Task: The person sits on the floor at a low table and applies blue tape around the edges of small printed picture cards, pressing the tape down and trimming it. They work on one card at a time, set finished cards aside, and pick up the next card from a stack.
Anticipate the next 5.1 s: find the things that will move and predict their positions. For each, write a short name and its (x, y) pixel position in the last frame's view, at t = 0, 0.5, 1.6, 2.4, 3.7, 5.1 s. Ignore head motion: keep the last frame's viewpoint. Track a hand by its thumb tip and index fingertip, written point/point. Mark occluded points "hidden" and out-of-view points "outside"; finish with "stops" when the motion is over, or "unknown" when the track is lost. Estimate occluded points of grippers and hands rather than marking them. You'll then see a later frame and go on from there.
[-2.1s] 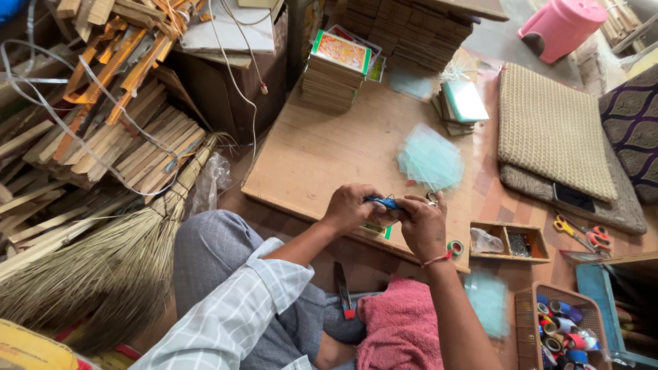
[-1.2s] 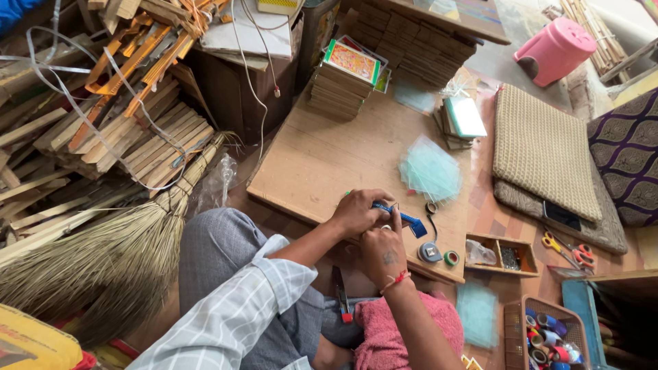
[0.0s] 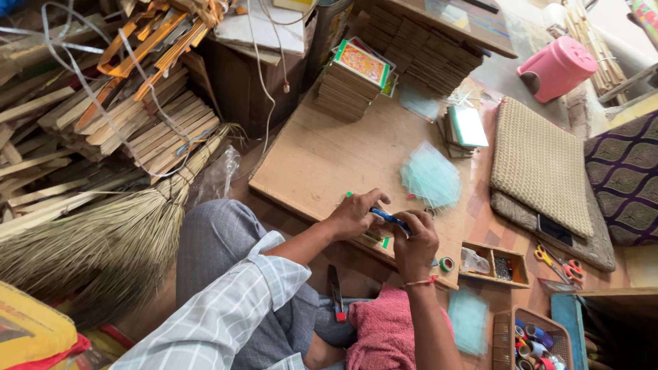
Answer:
picture card with blue tape edging: (387, 221) (387, 223) (356, 226) (355, 232) (357, 239) (356, 241)
left hand: (376, 215)/(385, 200) (380, 220)/(391, 213) (355, 280)/(351, 269) (314, 234)/(308, 227) (325, 242)/(322, 237) (323, 246)/(319, 247)
right hand: (395, 224)/(397, 214) (399, 226)/(400, 219) (371, 248)/(364, 245) (378, 254)/(369, 253) (374, 269)/(378, 267) (336, 250)/(344, 256)

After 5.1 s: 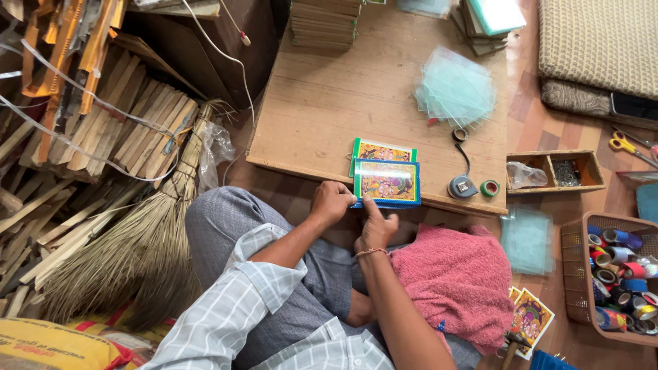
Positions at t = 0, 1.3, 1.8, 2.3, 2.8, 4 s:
picture card with blue tape edging: (387, 183) (407, 172) (404, 177) (390, 170) (390, 165) (394, 164)
left hand: (353, 197)/(350, 199) (405, 159)/(406, 159) (404, 160)/(402, 157) (368, 152)/(367, 151) (374, 146)/(371, 152) (369, 157)/(376, 149)
right hand: (368, 197)/(379, 201) (417, 176)/(421, 171) (422, 169)/(422, 171) (419, 170)/(419, 173) (406, 175)/(410, 159) (418, 162)/(427, 151)

